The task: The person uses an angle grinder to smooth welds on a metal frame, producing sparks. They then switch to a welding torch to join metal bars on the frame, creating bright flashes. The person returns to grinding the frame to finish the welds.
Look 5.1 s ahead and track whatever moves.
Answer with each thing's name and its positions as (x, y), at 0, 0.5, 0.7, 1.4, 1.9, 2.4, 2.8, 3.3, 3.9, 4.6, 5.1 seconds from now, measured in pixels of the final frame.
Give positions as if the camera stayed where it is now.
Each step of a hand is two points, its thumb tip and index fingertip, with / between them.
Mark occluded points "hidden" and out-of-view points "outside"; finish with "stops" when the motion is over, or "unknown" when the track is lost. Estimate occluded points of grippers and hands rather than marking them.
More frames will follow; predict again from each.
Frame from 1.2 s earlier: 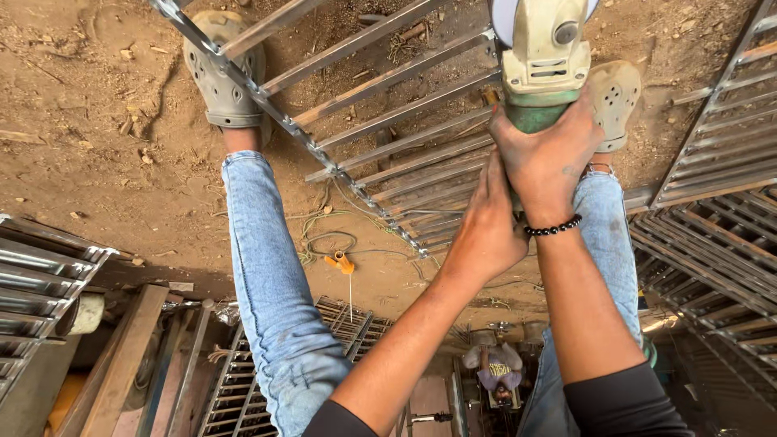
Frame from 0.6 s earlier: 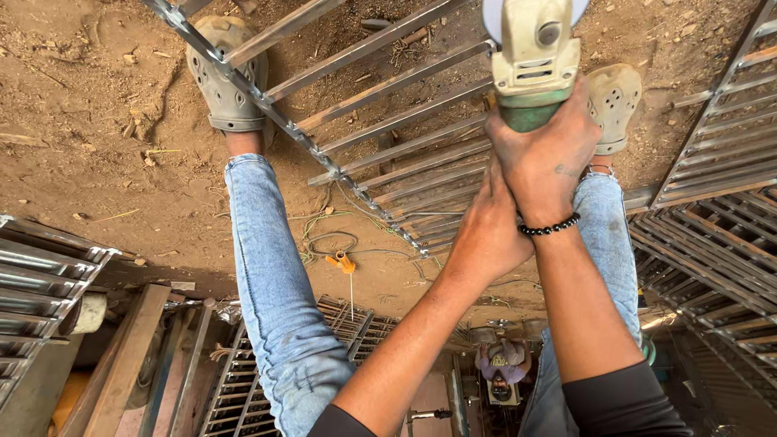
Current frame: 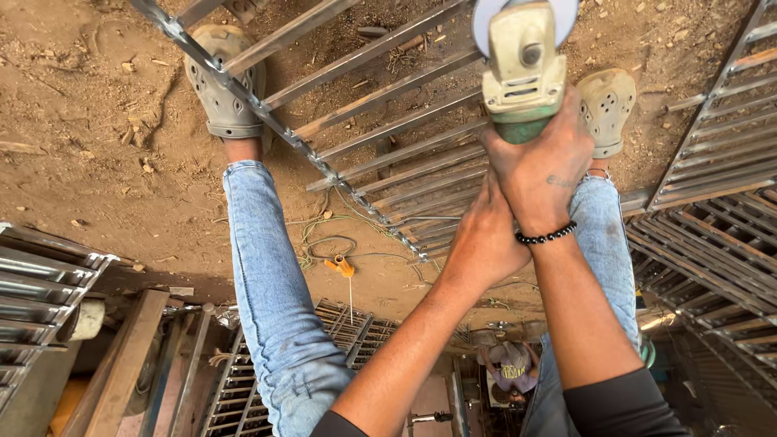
green and cream angle grinder: (523, 93) (551, 92) (525, 102) (552, 113) (544, 107) (492, 108) (484, 115) (477, 116) (503, 84) (516, 48) (491, 41)
left hand: (544, 226)/(500, 151) (526, 228)/(490, 147) (522, 222)/(485, 153) (524, 241)/(509, 242) (500, 239)/(498, 237) (500, 251)/(487, 243) (493, 249)/(486, 228) (492, 247)/(490, 232) (524, 231)/(480, 158) (512, 201)/(482, 142) (514, 192)/(465, 132)
right hand: (485, 122)/(547, 84) (501, 115)/(554, 87) (489, 137)/(542, 94) (513, 141)/(552, 107) (496, 137)/(534, 110) (466, 146)/(507, 107) (460, 148)/(507, 113) (460, 150)/(493, 105) (472, 119)/(525, 80) (475, 97)/(542, 55) (455, 101)/(505, 49)

